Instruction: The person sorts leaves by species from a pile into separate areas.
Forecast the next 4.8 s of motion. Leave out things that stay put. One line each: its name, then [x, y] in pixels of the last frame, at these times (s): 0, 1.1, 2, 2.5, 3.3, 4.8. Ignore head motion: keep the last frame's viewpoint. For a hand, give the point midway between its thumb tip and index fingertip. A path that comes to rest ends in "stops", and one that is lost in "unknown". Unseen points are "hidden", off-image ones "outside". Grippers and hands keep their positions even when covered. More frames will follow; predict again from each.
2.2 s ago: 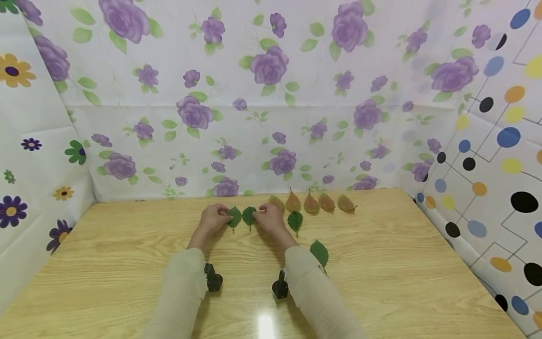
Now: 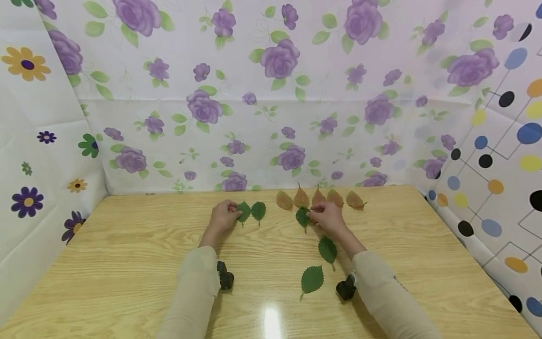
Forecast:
dark green pointed leaf: [303, 217] [304, 213] [274, 209] [272, 212] stops
right hand: [305, 210] [306, 206] [277, 205] [274, 205] [274, 206] [311, 235]

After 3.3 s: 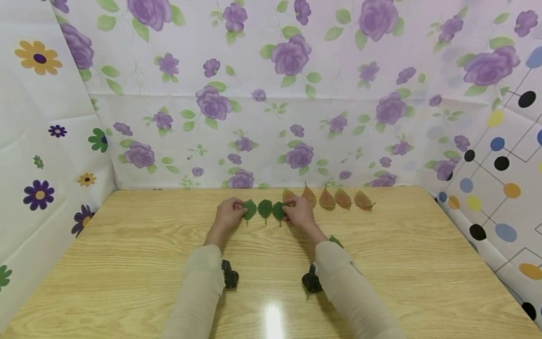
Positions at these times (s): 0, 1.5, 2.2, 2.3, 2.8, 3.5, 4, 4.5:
left hand: [243, 206] [243, 205] [239, 207] [243, 210] [272, 237] [323, 277] [319, 276] [318, 276]
right hand: [280, 204] [319, 234] [329, 250] stops

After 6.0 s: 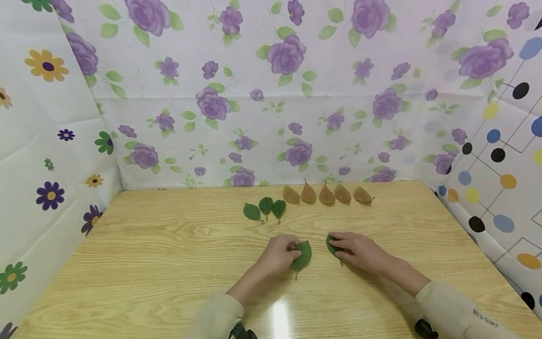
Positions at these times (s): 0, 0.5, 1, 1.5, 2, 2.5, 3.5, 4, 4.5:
large green serrated leaf: [333, 246] [333, 246] [333, 246] [333, 246] [334, 246] [335, 244] [326, 235] [304, 228] [278, 212]
broad green serrated leaf: [302, 255] [277, 244] [252, 236] [225, 221] [214, 217] stops
left hand: [298, 251] [273, 237] [247, 231] [221, 218] [210, 214] stops
right hand: [328, 246] [329, 247] [329, 247] [329, 247] [327, 245] [324, 241] [322, 231] [302, 221] [278, 207]

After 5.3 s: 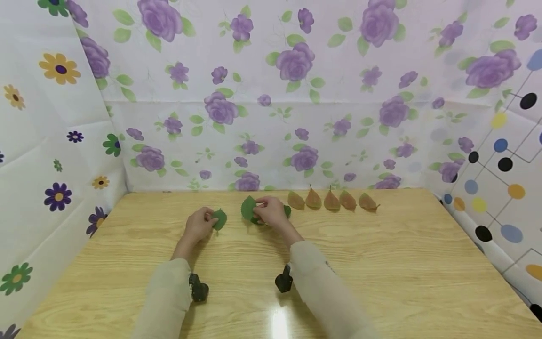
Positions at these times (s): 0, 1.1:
large green serrated leaf: [249, 209] [234, 217]
right hand: [252, 205] [241, 209]

